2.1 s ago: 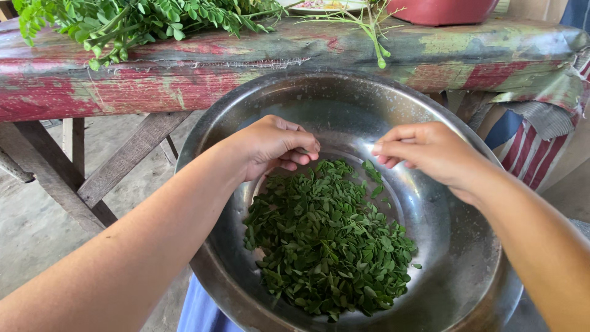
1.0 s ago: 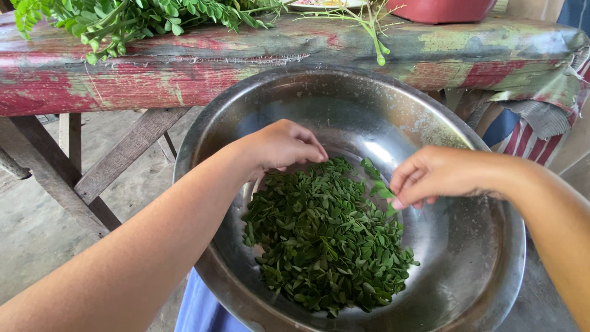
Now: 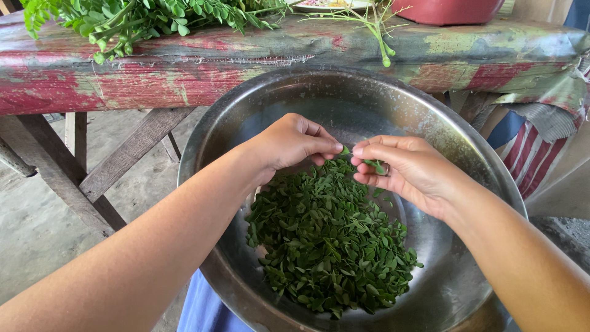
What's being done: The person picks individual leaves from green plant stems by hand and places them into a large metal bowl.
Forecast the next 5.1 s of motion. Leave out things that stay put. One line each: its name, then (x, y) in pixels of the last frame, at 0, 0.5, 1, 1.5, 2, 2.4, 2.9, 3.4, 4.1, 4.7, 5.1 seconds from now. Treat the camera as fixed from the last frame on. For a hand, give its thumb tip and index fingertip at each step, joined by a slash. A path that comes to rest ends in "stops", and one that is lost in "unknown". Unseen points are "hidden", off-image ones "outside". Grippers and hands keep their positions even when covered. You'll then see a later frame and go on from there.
small green leaf sprig: hidden hidden hidden (382, 230) (374, 175) (362, 173) hidden hidden hidden hidden hidden
small green leaf sprig: hidden hidden hidden hidden hidden hidden hidden (344, 188) (335, 164) (352, 162) (363, 154)
left hand: (339, 149)/(336, 153) (323, 147)/(323, 147) (324, 166)/(326, 164) (339, 181)/(339, 180) (359, 174)/(360, 178) (354, 163)/(352, 170) (333, 142)/(332, 152) (260, 86)/(254, 103) (225, 94)/(215, 81) (345, 151)/(343, 152) (345, 143)/(342, 144)
right hand: (364, 151)/(356, 155) (381, 158)/(375, 162) (390, 248)/(384, 241) (388, 224)/(388, 220) (382, 169)/(378, 164) (368, 165)/(363, 166) (348, 236)/(341, 227) (349, 192)/(341, 187) (355, 156)/(345, 152) (368, 156)/(360, 157) (371, 146)/(364, 154)

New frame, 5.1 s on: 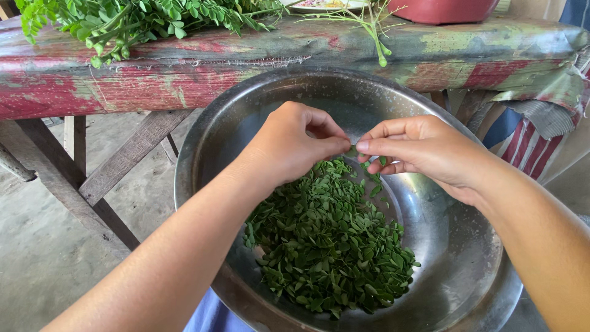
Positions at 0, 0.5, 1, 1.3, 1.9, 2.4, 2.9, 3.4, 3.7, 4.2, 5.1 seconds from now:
small green leaf sprig: hidden hidden hidden (325, 159) (326, 150) (331, 155) (350, 165) (340, 141) (338, 138) hidden hidden
left hand: (341, 144)/(338, 144) (307, 118)/(303, 123) (198, 87)/(193, 74) (258, 124)/(264, 124) (300, 151)/(295, 144) (327, 147)/(323, 147) (313, 133)/(310, 145) (338, 139)/(335, 143) (327, 139)/(326, 140) (330, 147)/(329, 149) (330, 152)/(326, 157)
right hand: (367, 147)/(360, 154) (367, 145)/(363, 155) (337, 190)/(335, 183) (314, 173)/(308, 163) (325, 170)/(330, 170) (335, 167)/(336, 163) (342, 144)/(338, 146) (346, 133)/(340, 141) (356, 135)/(349, 141) (350, 143)/(344, 147) (358, 148)/(349, 151)

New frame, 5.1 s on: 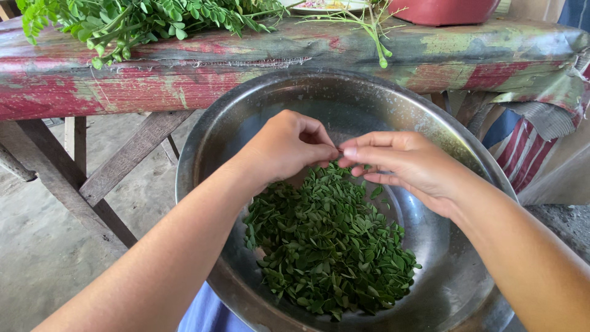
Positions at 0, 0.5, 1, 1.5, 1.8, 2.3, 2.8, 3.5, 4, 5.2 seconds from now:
small green leaf sprig: hidden hidden hidden (372, 210) (370, 155) (376, 159) hidden hidden hidden hidden
left hand: (332, 153)/(328, 158) (328, 157)/(324, 163) (208, 98)/(210, 96) (281, 115)/(278, 105) (373, 164)/(368, 149) (348, 141)/(346, 148) (331, 136)/(332, 141) (315, 149)/(317, 148) (334, 149)/(333, 144) (346, 178)/(345, 177)
right hand: (360, 149)/(350, 152) (353, 155)/(347, 160) (385, 209)/(376, 200) (377, 208)/(372, 198) (379, 158)/(374, 158) (384, 156)/(385, 158) (368, 153)/(357, 155) (371, 150)/(368, 159) (358, 151)/(352, 157) (379, 175)/(376, 181)

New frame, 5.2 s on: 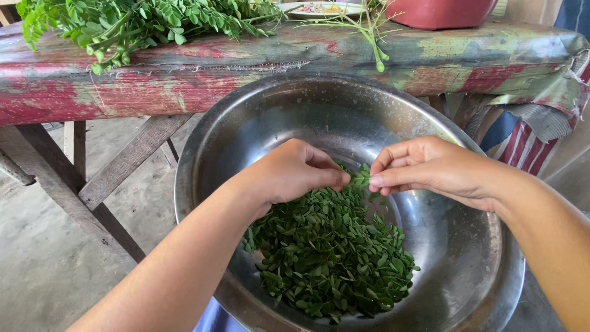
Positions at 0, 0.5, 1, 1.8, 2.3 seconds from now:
small green leaf sprig: (360, 179) (345, 176) (385, 172) hidden hidden
left hand: (343, 182)/(342, 181) (339, 180)/(333, 184) (321, 165)/(319, 171) (313, 161)/(314, 152) (292, 120)/(292, 128)
right hand: (375, 178)/(372, 184) (354, 175)/(347, 176) (379, 164)/(373, 164) (372, 142)/(366, 146) (376, 155)/(364, 140)

